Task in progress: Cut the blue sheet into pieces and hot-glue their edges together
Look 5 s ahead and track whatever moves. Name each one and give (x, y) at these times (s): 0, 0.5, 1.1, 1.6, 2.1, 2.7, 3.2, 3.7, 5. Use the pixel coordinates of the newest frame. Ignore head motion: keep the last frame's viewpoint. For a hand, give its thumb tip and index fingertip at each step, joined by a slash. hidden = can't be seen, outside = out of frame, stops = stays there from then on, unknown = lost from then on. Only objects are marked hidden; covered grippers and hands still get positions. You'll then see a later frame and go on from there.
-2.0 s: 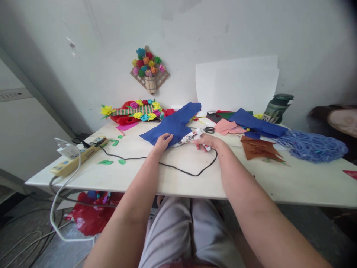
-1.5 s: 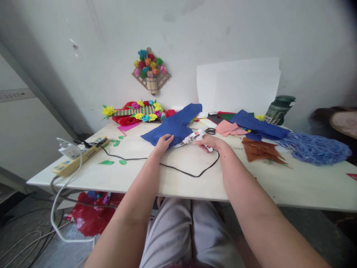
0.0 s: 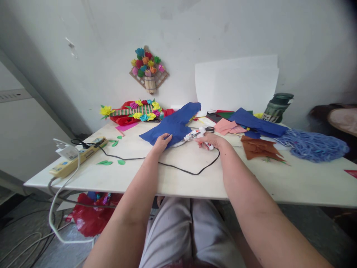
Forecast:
white hot glue gun: (197, 135) (194, 135) (200, 134) (201, 134) (205, 126) (197, 125) (195, 127) (195, 129) (200, 124)
left hand: (173, 135)/(172, 139) (173, 135)/(172, 139) (173, 135)/(172, 139) (173, 135)/(172, 139) (173, 135)/(173, 138) (176, 141)/(175, 142) (177, 138)/(178, 139) (179, 144)/(185, 138) (183, 148)/(185, 138)
right hand: (193, 140)/(199, 144) (190, 141)/(197, 143) (195, 139)/(204, 143) (196, 138)/(206, 142) (201, 130)/(204, 137) (194, 128)/(192, 128) (189, 132)/(189, 134) (189, 133)/(190, 136) (195, 126)/(194, 130)

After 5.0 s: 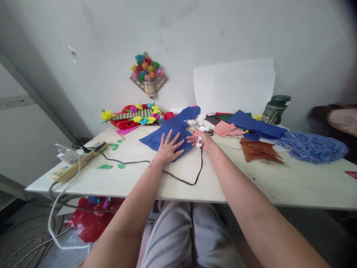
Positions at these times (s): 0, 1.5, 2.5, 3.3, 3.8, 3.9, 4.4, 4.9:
left hand: (182, 151)/(184, 141) (176, 139)/(173, 128) (180, 140)/(176, 130) (187, 149)/(187, 136) (180, 148)/(182, 138) (182, 151)/(184, 142) (183, 151)/(185, 140) (189, 151)/(190, 138)

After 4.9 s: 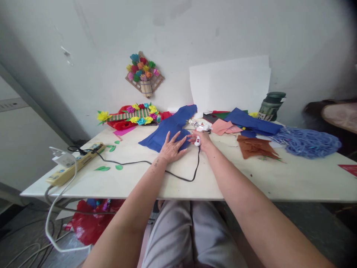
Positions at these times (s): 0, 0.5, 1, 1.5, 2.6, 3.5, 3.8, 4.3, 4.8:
white hot glue gun: (200, 126) (200, 127) (200, 126) (194, 128) (188, 130) (181, 134) (187, 130) (194, 128) (201, 126)
left hand: (186, 150)/(188, 137) (185, 149)/(185, 135) (176, 141)/(169, 128) (180, 145)/(171, 130) (135, 134)/(147, 128) (148, 138)/(142, 136) (153, 140)/(148, 134) (184, 151)/(184, 142) (186, 154)/(186, 145)
right hand: (192, 131)/(193, 132) (191, 131)/(192, 131) (192, 131)/(193, 131) (187, 133)/(188, 133) (183, 133)/(182, 132) (177, 139)/(177, 140) (182, 135)/(184, 139) (187, 131)/(189, 135) (193, 127)/(193, 129)

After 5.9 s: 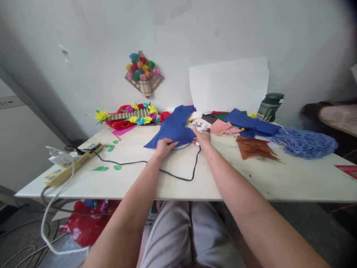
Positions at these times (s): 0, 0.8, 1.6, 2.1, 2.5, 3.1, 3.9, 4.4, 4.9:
white hot glue gun: hidden (201, 125) (191, 128) (193, 128) (196, 127) (197, 127) (190, 138) (187, 138) (186, 138)
left hand: (178, 142)/(170, 148) (175, 139)/(168, 145) (173, 138)/(172, 141) (169, 139)/(174, 135) (172, 142)/(177, 136) (172, 144)/(175, 139) stops

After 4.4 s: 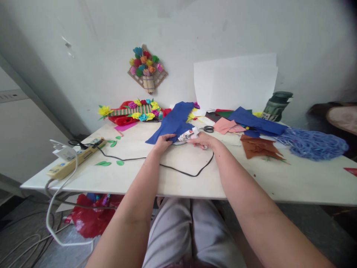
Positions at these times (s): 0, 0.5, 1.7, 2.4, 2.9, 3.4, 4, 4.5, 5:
right hand: (187, 142)/(192, 142) (186, 143)/(193, 142) (190, 142)/(197, 142) (187, 142)/(194, 142) (186, 143)/(193, 142) (191, 142)/(199, 141) (186, 143)/(190, 142) (189, 141)/(196, 141) (193, 141)/(203, 142)

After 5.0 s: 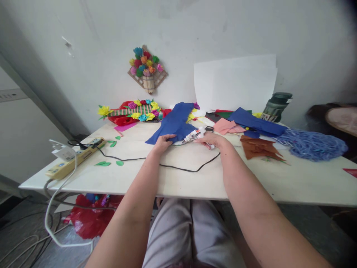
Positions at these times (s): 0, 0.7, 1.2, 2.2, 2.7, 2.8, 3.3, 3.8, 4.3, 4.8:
white hot glue gun: (197, 136) (202, 134) (201, 134) (201, 134) (197, 135) (197, 135) (197, 135) (201, 134) (194, 135) (189, 136)
right hand: (193, 142)/(203, 143) (198, 138)/(206, 141) (197, 140)/(205, 143) (197, 141)/(208, 143) (193, 143)/(202, 142) (193, 142)/(201, 142) (193, 142)/(199, 142) (198, 141)/(206, 142) (191, 143)/(199, 142) (187, 144)/(191, 143)

